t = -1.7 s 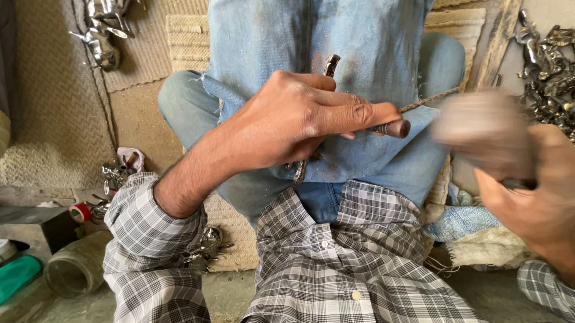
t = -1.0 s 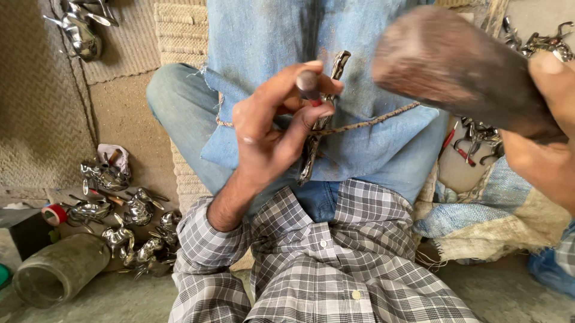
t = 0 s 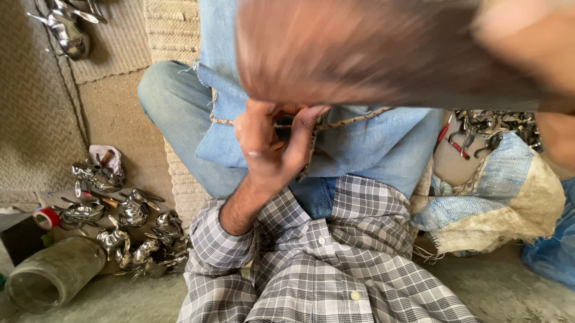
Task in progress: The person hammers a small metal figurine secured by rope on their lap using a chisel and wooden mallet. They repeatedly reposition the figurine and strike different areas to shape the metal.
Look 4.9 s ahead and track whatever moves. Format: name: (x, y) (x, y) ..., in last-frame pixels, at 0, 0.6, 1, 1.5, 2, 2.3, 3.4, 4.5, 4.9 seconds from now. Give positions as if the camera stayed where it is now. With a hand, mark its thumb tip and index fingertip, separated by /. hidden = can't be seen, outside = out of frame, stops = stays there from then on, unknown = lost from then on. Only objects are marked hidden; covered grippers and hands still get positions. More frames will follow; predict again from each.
dark wooden mallet: (404, 54) (373, 96) (387, 100) (427, 90) (454, 79) (507, 84) (538, 133) (429, 88) (467, 78)
chisel with red band: hidden hidden hidden hidden (344, 107) (364, 117) (399, 129) (331, 115) (310, 130)
left hand: (313, 107)/(289, 94) (305, 121)/(265, 99) (302, 128)/(268, 99) (323, 117)/(316, 111) (344, 115)/(348, 98) (341, 123)/(365, 102) (354, 131)/(418, 112) (339, 124)/(338, 97) (347, 135)/(340, 118)
right hand: (487, 92)/(473, 64) (485, 97)/(454, 71) (496, 101)/(455, 74) (536, 107)/(483, 82) (531, 126)/(494, 92) (503, 141)/(501, 111) (470, 156)/(515, 125) (501, 115)/(492, 72) (498, 132)/(530, 72)

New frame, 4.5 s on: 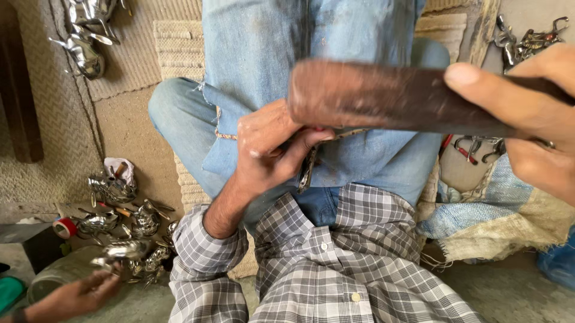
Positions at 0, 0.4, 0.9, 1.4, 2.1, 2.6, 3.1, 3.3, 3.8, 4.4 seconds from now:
dark wooden mallet: (418, 99) (454, 88) (516, 159) (532, 130) (549, 116) hidden hidden hidden (417, 82) (429, 54)
chisel with red band: (319, 129) (298, 144) (317, 103) (382, 100) (367, 115) (355, 109) (350, 111) (340, 114) (329, 114) (317, 114)
left hand: (328, 136)/(325, 112) (336, 147)/(326, 133) (341, 115)/(338, 92) (376, 128)/(400, 73) (355, 130)/(378, 100) (353, 127)/(367, 89) (343, 124)/(354, 90) (340, 119)/(342, 89) (329, 117)/(326, 103) (333, 120)/(320, 111)
right hand: (490, 123)/(477, 82) (489, 140)/(513, 83) (450, 152)/(479, 139) (461, 172)/(495, 151) (517, 149)/(516, 164) (518, 126)/(521, 126) (509, 111)/(503, 98) (506, 106)/(494, 89) (501, 94)/(471, 68) (515, 92)/(462, 60)

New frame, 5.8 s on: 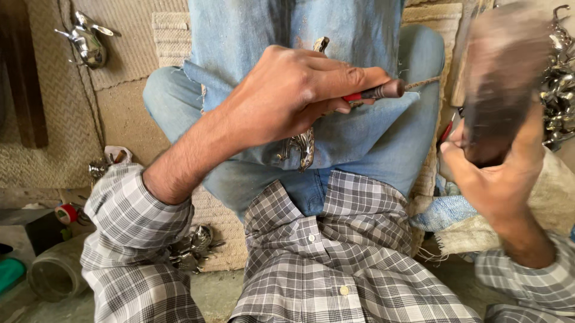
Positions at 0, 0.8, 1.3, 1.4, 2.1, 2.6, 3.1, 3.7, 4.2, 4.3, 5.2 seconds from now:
dark wooden mallet: (501, 94) (509, 128) (435, 111) (453, 100) (546, 81) (414, 81) (393, 36) (458, 21) (450, 47) (500, 24) (479, 107)
chisel with red band: (367, 93) (359, 119) (342, 109) (334, 107) (312, 91) (305, 85) (298, 79) (321, 80) (335, 88) (348, 86) (400, 101)
left hand: (347, 107)/(383, 72) (316, 115)/(376, 102) (303, 112)/(338, 92) (301, 114)/(325, 96) (312, 107)/(311, 74) (309, 110)/(314, 85) (308, 95)/(303, 66) (327, 94)/(327, 63) (338, 97)/(348, 72) (341, 100)/(354, 73) (349, 102)/(400, 81)
right hand: (454, 139)/(509, 96) (453, 141)/(488, 122) (470, 131)/(494, 114) (476, 129)/(506, 105) (508, 94)/(525, 104) (496, 105)/(481, 79) (503, 79)/(471, 29) (506, 75)/(503, 43) (498, 95)/(470, 48) (487, 100)/(483, 38) (464, 140)/(502, 115)

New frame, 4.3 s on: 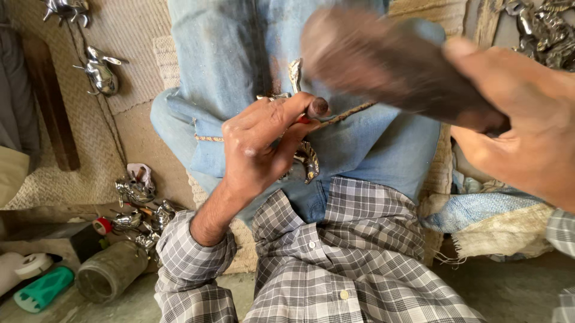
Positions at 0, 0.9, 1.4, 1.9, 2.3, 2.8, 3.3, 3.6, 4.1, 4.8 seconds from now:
dark wooden mallet: (404, 74) (440, 126) (475, 90) (427, 97) stops
chisel with red band: (312, 112) (368, 120) (201, 117) (254, 158) (252, 160) (273, 195) (242, 184) (226, 196) (262, 219) (261, 198)
metal horse figurine: (298, 127) (298, 127) (298, 127) (298, 127) (298, 127) (298, 127) (280, 135) (255, 142) (297, 157) outside
twisted rope: (332, 121) (332, 121) (332, 121) (316, 128) (321, 113) (291, 186) stops
left hand: (309, 124)/(312, 102) (319, 124)/(363, 102) (217, 119)/(214, 100) (253, 151)/(249, 136) (249, 158)/(244, 149) (279, 192)/(263, 171) (265, 176)/(263, 180) (260, 187)/(259, 176) (286, 212)/(287, 199) (283, 189)/(281, 189)
right hand: (459, 113)/(433, 60) (454, 146)/(485, 122) (448, 117)/(500, 65) (400, 87)/(395, 53) outside (426, 148)/(422, 132) (291, 200)/(288, 154) (268, 207)/(266, 156) (304, 205)/(320, 131) outside

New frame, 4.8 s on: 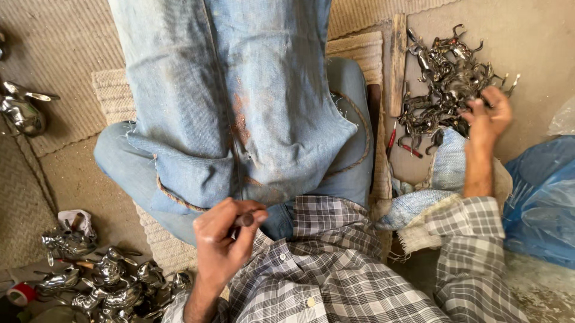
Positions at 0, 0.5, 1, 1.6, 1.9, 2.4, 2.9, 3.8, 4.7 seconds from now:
chisel with red band: (243, 223) (374, 225) (437, 204) (409, 149) (471, 164) (478, 183) (470, 192) (482, 187) hidden
metal horse figurine: hidden hidden hidden hidden hidden hidden hidden (458, 220) (260, 89)
blue and cream woven sack: (445, 184) (454, 186) (481, 193) (477, 181) (482, 188) (484, 210) (482, 201) (501, 210) (427, 187)
left hand: (262, 212)/(260, 212) (363, 236)/(379, 242) (458, 214)/(476, 195) (434, 152)/(445, 147) (488, 169)/(494, 164) (486, 185)/(494, 175) (479, 198)/(485, 190) (484, 190)/(494, 182) (344, 243)/(356, 228)
right hand: (476, 73)/(494, 54) (418, 214)/(405, 182) (519, 205)/(500, 177) (547, 164)/(526, 137) (471, 228)/(459, 209) outside/(488, 303) (428, 207)/(427, 190) (472, 238)/(467, 221) (296, 102)/(277, 88)

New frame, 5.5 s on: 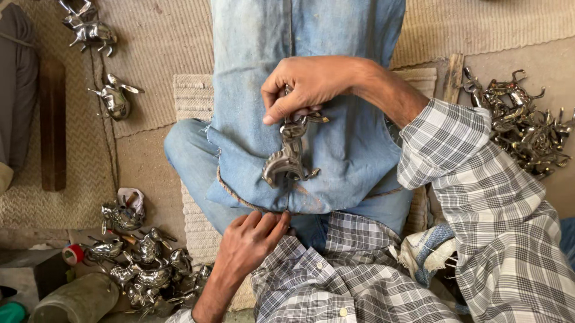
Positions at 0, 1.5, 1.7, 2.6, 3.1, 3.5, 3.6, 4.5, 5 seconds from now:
dark wooden mallet: hidden hidden hidden hidden (485, 145) (486, 144) (484, 133) (403, 68) (426, 38)
chisel with red band: hidden (217, 169) (228, 174) (224, 139) (267, 85) (280, 77) (286, 81) (289, 83) (274, 86)
twisted rope: (289, 213) (324, 155) (332, 156) (320, 155) stops
left hand: (281, 231)/(284, 213) (225, 168)/(220, 158) (236, 172)/(234, 160) (231, 144)/(224, 129) (282, 105)/(268, 71) (288, 103)/(281, 61) (290, 104)/(288, 60) (289, 106)/(287, 64) (283, 102)/(270, 65)
right hand: (267, 124)/(280, 124) (416, 127)/(411, 119) (432, 87)/(427, 67) (397, 161)/(399, 141) (461, 142)/(478, 111) (450, 144)/(473, 105) (443, 138)/(458, 115) (420, 98)/(408, 60) (418, 85)/(392, 49)

